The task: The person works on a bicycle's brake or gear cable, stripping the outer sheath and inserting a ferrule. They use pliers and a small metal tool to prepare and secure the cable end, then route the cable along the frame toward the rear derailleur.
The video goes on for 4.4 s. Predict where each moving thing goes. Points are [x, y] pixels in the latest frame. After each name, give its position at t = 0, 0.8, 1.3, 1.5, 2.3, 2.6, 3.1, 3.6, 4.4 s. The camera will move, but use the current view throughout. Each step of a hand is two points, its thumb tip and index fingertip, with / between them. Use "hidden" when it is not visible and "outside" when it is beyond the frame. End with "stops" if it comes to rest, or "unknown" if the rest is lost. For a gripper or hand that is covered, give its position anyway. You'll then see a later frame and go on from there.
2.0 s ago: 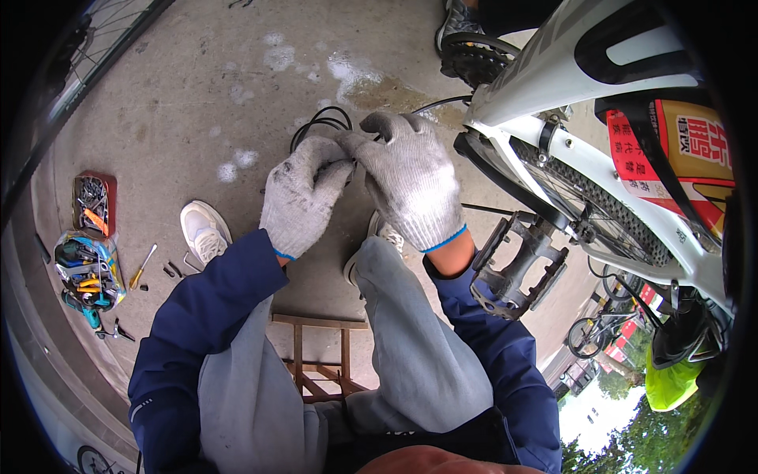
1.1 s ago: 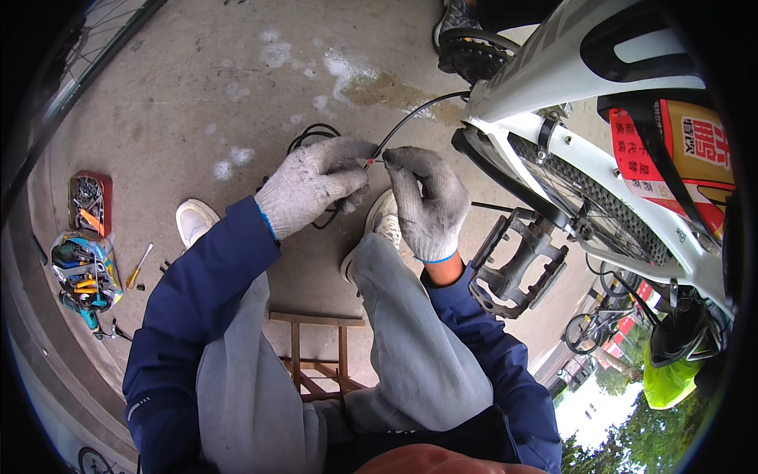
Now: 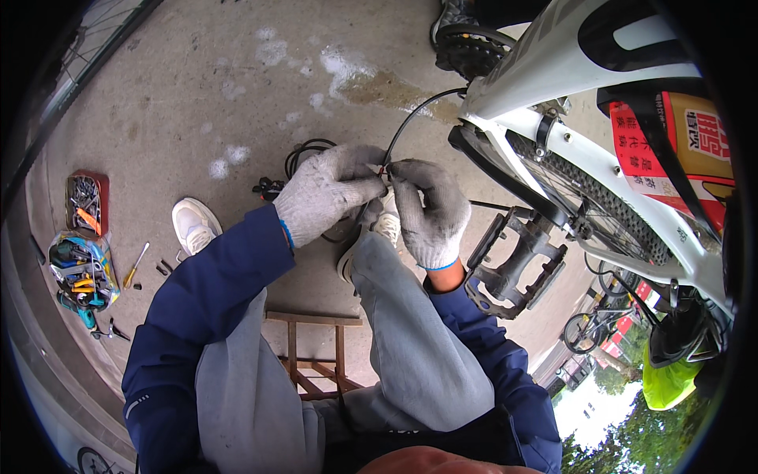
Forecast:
coiled black brake hose: [320, 180] [320, 182] [321, 182] [320, 183] [319, 175] [316, 170] [308, 141] [280, 125] [307, 129]
small thin metal tool: [386, 173] [386, 170] [387, 171] [385, 170] [387, 172] [380, 164] [370, 163] [368, 157] [366, 147]
left hand: [380, 188]/[383, 162] [382, 185]/[384, 160] [382, 186]/[383, 162] [381, 185]/[383, 161] [375, 182]/[376, 158] [361, 175]/[360, 157] [362, 173]/[356, 168] [351, 164]/[349, 156] [357, 159]/[357, 152]
right hand: [400, 181]/[402, 170] [404, 179]/[403, 169] [404, 180]/[405, 169] [400, 180]/[402, 169] [402, 156]/[396, 140] [394, 140]/[380, 129] [385, 145]/[375, 131] [375, 137]/[371, 132] [369, 152]/[354, 138]

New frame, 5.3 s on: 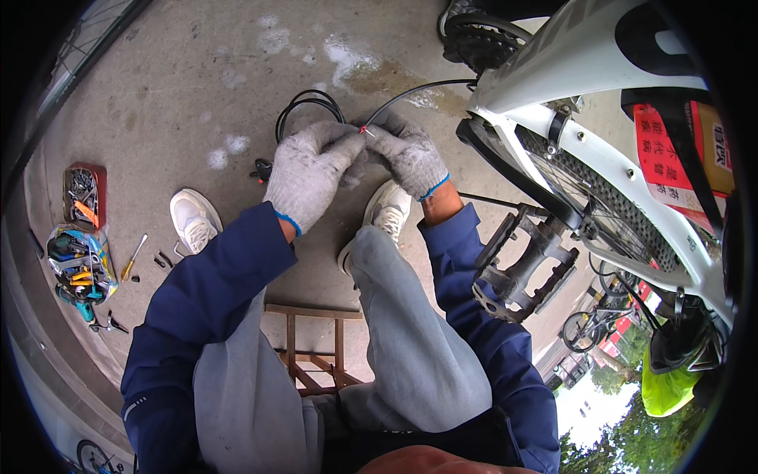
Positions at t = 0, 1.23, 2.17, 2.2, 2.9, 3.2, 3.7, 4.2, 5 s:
coiled black brake hose: [310, 118] [331, 183] [360, 196] [359, 197] [356, 193] [359, 190] [360, 197] [353, 194] [332, 132]
black cable housing with red tip: [412, 90] [427, 104] [413, 109] [414, 108] [411, 107] [417, 108] [413, 111] [411, 110] [407, 62]
small thin metal tool: [370, 134] [405, 155] [392, 161] [392, 162] [384, 159] [385, 160] [387, 162] [387, 160] [347, 100]
left hand: [358, 139]/[360, 136] [407, 188]/[406, 121] [397, 183]/[404, 125] [397, 183]/[404, 129] [390, 182]/[400, 145] [387, 185]/[410, 149] [397, 181]/[409, 146] [392, 182]/[393, 144] [337, 112]/[352, 70]
right hand: [366, 132]/[357, 119] [416, 162]/[408, 130] [415, 165]/[404, 147] [415, 165]/[402, 147] [402, 167]/[384, 152] [398, 166]/[379, 152] [402, 166]/[381, 153] [399, 163]/[376, 151] [378, 68]/[361, 67]

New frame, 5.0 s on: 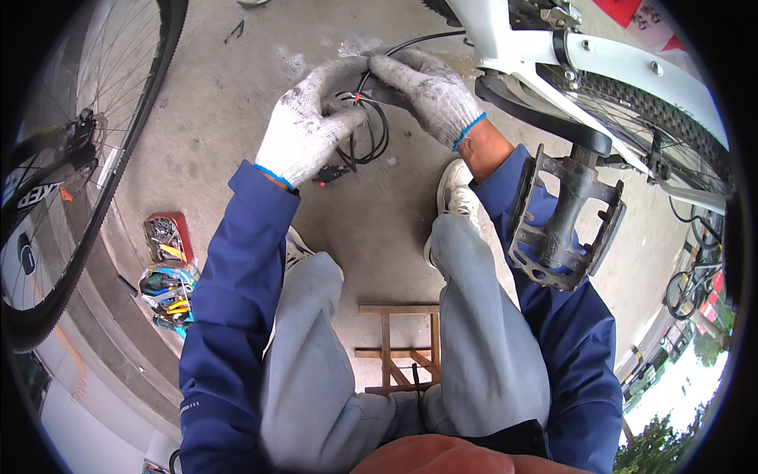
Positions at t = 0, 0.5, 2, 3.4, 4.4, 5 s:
coiled black brake hose: [360, 133] [323, 111] [304, 101] [311, 101] [326, 103] [321, 99]
small thin metal tool: [362, 100] [339, 78] [345, 72] [338, 59] [343, 71] [348, 78]
left hand: [356, 114]/[357, 72] [313, 84]/[312, 75] [313, 74]/[311, 66] [313, 79]/[316, 71] stops
right hand: [378, 61]/[368, 65] [368, 48]/[359, 47] [369, 49]/[365, 45] [371, 55]/[369, 51] stops

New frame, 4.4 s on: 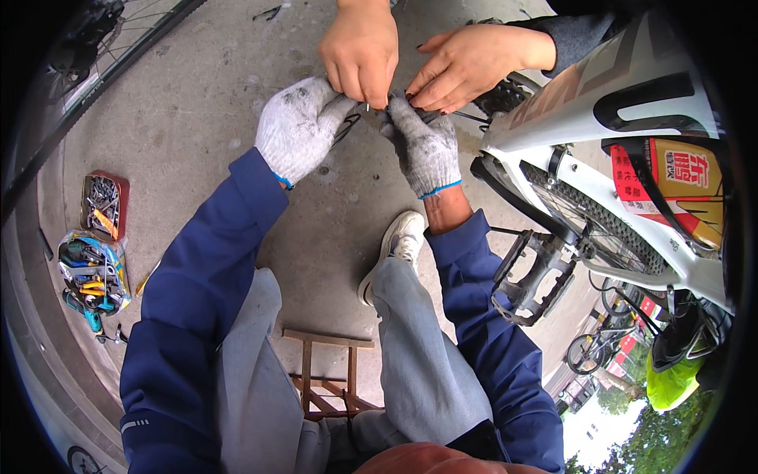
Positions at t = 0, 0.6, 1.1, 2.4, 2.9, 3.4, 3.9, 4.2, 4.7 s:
coiled black brake hose: [341, 128] [342, 123] [335, 150] [335, 127] [340, 142] [334, 129] [331, 139] [332, 135] [331, 132]
black cable housing with red tip: [434, 111] [430, 109] [431, 109] [432, 112] [474, 117] stops
small thin metal tool: [367, 105] [369, 114] [371, 111] [366, 90] [363, 89] [368, 89] [369, 91] [368, 95] [366, 103]
left hand: [346, 104]/[342, 94] [348, 99]/[342, 95] [342, 101]/[343, 93] [346, 103]/[339, 93] [337, 102]/[334, 96] [329, 99]/[322, 92] stops
right hand: [394, 103]/[389, 95] [391, 103]/[389, 98] [393, 99]/[384, 102] [390, 103]/[388, 114] [398, 118]/[395, 110] [388, 120]/[384, 113] [401, 136]/[401, 124] [396, 143]/[398, 128] [388, 98]/[386, 89]

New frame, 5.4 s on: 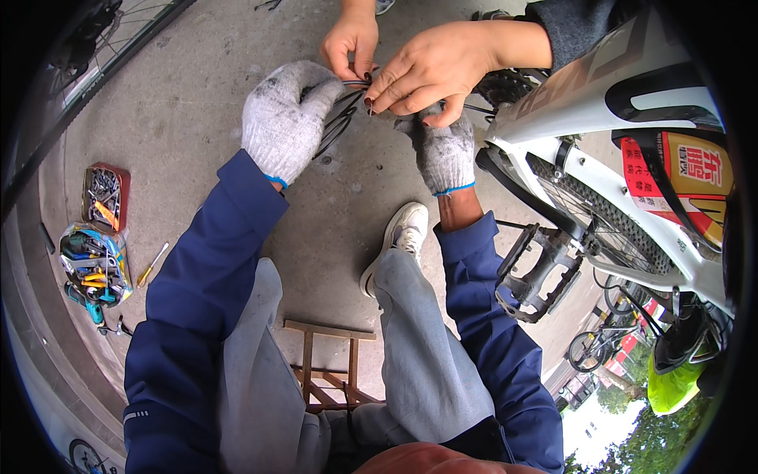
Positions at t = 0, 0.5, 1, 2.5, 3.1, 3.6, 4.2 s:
small thin metal tool: [370, 104] hidden hidden hidden hidden [380, 72] hidden
right hand: [416, 116]/[410, 118] [413, 121]/[413, 111] [410, 119]/[410, 105] [410, 117]/[411, 101] [412, 120]/[413, 119] stops

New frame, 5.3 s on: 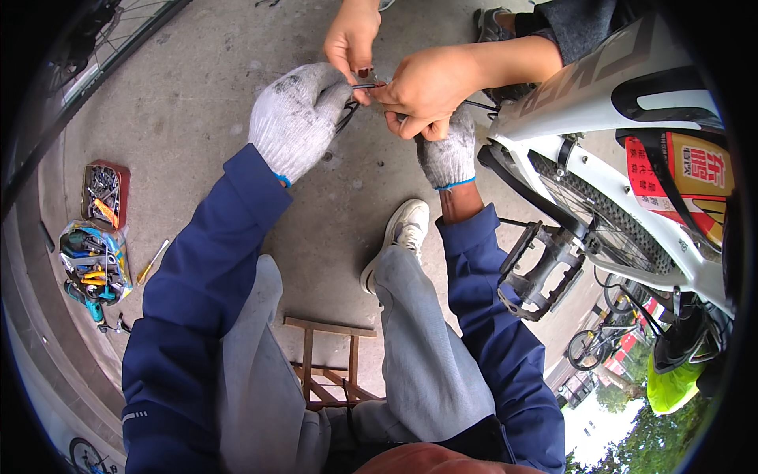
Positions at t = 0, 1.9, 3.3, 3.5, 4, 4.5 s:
coiled black brake hose: [343, 115] [347, 113] [340, 143] [338, 143] [345, 125] [345, 124]
black cable housing with red tip: [474, 103] [489, 111] [475, 105] [474, 105] [486, 109] [487, 108]
small thin metal tool: [373, 76] hidden [380, 112] [371, 110] [381, 74] [376, 100]

